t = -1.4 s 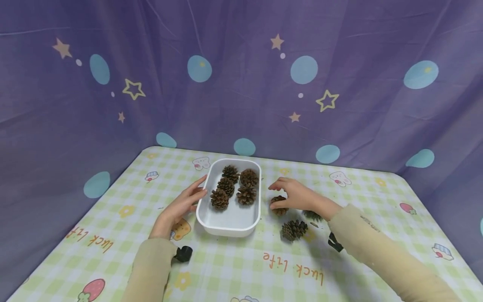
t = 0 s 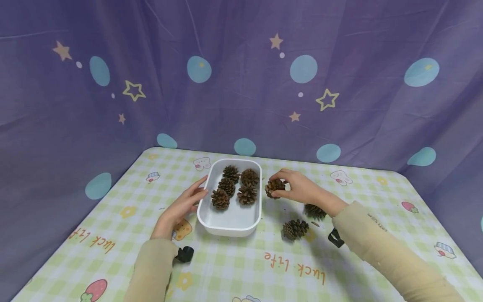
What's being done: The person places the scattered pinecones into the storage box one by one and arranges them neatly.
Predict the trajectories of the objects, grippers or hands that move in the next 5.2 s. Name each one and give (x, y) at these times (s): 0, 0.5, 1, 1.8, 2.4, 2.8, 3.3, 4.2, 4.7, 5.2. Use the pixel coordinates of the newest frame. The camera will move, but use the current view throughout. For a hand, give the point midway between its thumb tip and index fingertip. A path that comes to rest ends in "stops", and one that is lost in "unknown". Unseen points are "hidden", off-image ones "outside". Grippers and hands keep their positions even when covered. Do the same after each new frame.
round golden-brown pinecone: (275, 188) (261, 182) (245, 200) (246, 204) stops
large dark pinecone: (315, 211) (315, 211) (315, 211) (315, 211) (315, 211) (315, 211) (316, 206) (316, 204) (311, 198) (297, 188)
right hand: (264, 187) (253, 179) (236, 197) (235, 205) (241, 203) (270, 190) (295, 194) (308, 205) (305, 198) (290, 186)

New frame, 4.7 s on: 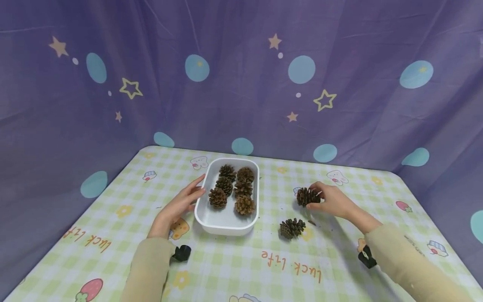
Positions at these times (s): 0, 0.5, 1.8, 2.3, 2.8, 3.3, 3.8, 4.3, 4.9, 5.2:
large dark pinecone: (308, 197) (294, 187) (223, 210) (217, 214) stops
elongated dark pinecone: (292, 227) (292, 227) (292, 227) (292, 227) (292, 227) (292, 227) (293, 228) (293, 228) (281, 213) (273, 206)
right hand: (302, 197) (288, 186) (215, 209) (208, 213) (225, 204) (262, 207) (281, 223) (283, 228) (273, 213) (265, 205)

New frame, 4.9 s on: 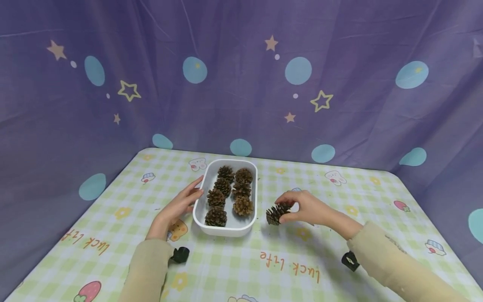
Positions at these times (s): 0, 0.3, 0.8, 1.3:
elongated dark pinecone: (278, 213) (270, 206) (245, 208) (241, 217)
right hand: (271, 213) (263, 205) (238, 209) (229, 218)

